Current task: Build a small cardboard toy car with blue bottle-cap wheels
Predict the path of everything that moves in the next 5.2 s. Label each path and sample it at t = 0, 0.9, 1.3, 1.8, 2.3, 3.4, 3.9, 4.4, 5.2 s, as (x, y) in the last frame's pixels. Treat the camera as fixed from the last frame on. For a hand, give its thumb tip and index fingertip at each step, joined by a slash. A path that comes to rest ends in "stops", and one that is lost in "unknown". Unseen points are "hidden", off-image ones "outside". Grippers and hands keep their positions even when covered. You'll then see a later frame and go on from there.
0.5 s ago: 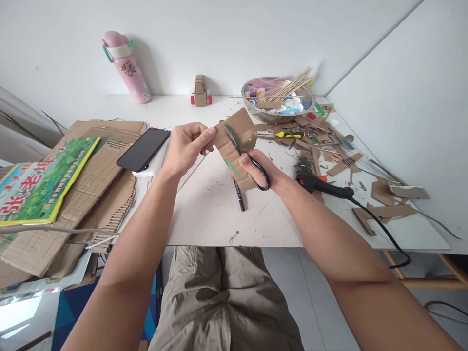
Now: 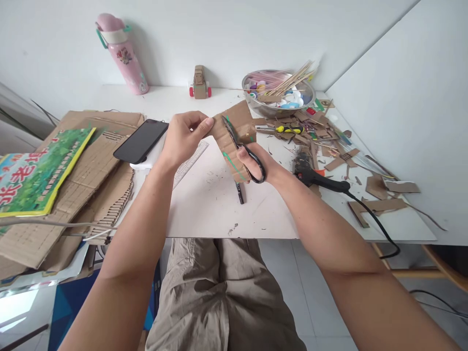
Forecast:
black-handled scissors: (241, 148) (241, 145) (242, 150) (241, 149) (237, 151) (242, 151) (240, 149) (252, 132) (255, 125)
L-shaped cardboard piece with green marks: (233, 125) (215, 90) (233, 101) (231, 98) (229, 92) (245, 97) (238, 96) (193, 115) (185, 137)
printed cardboard strip: hidden hidden hidden hidden hidden (276, 123) (257, 141) (257, 141) (231, 136)
left hand: (216, 119)/(202, 130) (222, 116)/(196, 126) (233, 126)/(207, 133) (233, 125)/(205, 134) (229, 111)/(206, 127) (240, 125)/(213, 138) (228, 119)/(206, 133) (184, 114)/(170, 121) (223, 118)/(219, 131)
right hand: (233, 143)/(242, 174) (234, 138)/(241, 162) (228, 142)/(239, 164) (232, 142)/(236, 165) (223, 141)/(236, 167) (231, 143)/(231, 164) (236, 146)/(233, 164) (232, 146)/(251, 144) (221, 149)/(243, 145)

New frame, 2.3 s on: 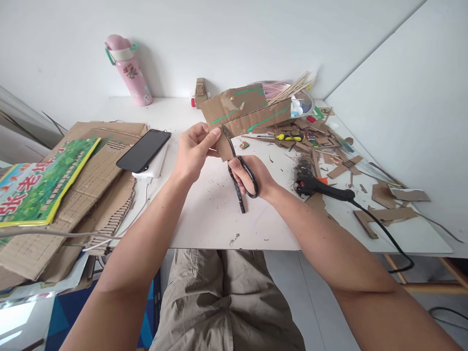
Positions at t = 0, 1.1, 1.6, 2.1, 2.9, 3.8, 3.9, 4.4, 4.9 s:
black-handled scissors: (237, 161) (242, 161) (240, 159) (252, 141) (255, 135) (246, 148) (243, 150) (238, 154) (237, 154)
L-shaped cardboard piece with green marks: (227, 106) (242, 112) (237, 109) (194, 126) (185, 147) stops
printed cardboard strip: hidden (274, 134) (256, 151) (256, 151) (230, 146) (222, 155) (220, 153) (223, 164) (227, 168)
left hand: (229, 122)/(206, 137) (239, 135)/(213, 148) (228, 130)/(206, 142) (186, 125)/(172, 131) (224, 128)/(220, 141) (222, 123)/(214, 138) (218, 123)/(212, 137) (228, 130)/(209, 142) (226, 126)/(206, 147)
right hand: (223, 153)/(236, 176) (230, 154)/(231, 173) (235, 158)/(234, 173) (232, 155)/(252, 152) (221, 158)/(243, 154) (214, 161)/(236, 157) (216, 156)/(241, 156) (209, 153)/(238, 167) (210, 149)/(238, 167)

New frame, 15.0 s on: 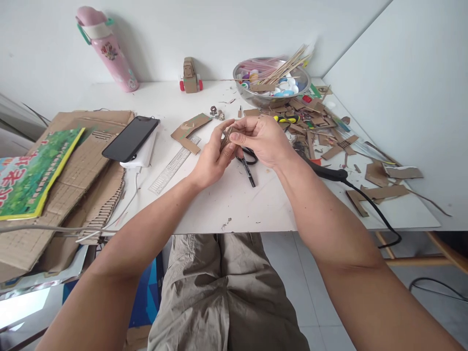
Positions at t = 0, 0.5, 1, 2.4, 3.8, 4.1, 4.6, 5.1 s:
printed cardboard strip: (228, 137) (231, 138) (228, 139) (227, 139) (226, 138) (224, 133) (220, 133) (224, 133)
left hand: (237, 141)/(237, 122) (243, 143)/(239, 124) (242, 141)/(235, 125) (239, 141)/(234, 126) (238, 143)/(235, 123) (239, 133)/(227, 126) (224, 124)/(210, 134) (224, 132)/(215, 132)
right hand: (214, 138)/(231, 135) (216, 133)/(234, 136) (214, 127)/(230, 135) (215, 124)/(232, 136) (212, 125)/(229, 137) (221, 112)/(233, 133) (214, 137)/(224, 133) (216, 135)/(226, 130)

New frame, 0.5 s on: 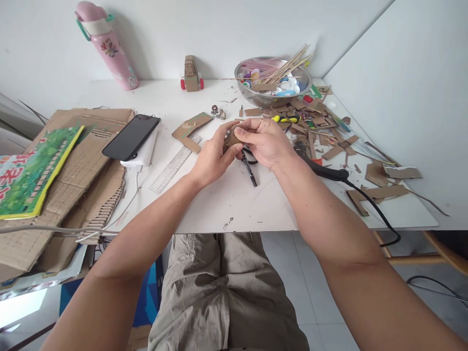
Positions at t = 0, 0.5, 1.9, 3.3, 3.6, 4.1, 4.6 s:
printed cardboard strip: (233, 137) (230, 138) (229, 138) (227, 138) (226, 132) (221, 132) (225, 132)
left hand: (245, 143)/(240, 124) (244, 141)/(236, 125) (240, 140)/(236, 125) (240, 142)/(237, 122) (241, 132)/(229, 125) (226, 124)/(212, 133) (226, 131)/(216, 131)
right hand: (218, 132)/(236, 135) (216, 126)/(231, 135) (217, 123)/(234, 135) (214, 124)/(231, 137) (224, 111)/(235, 132) (216, 136)/(226, 132) (218, 134)/(228, 129)

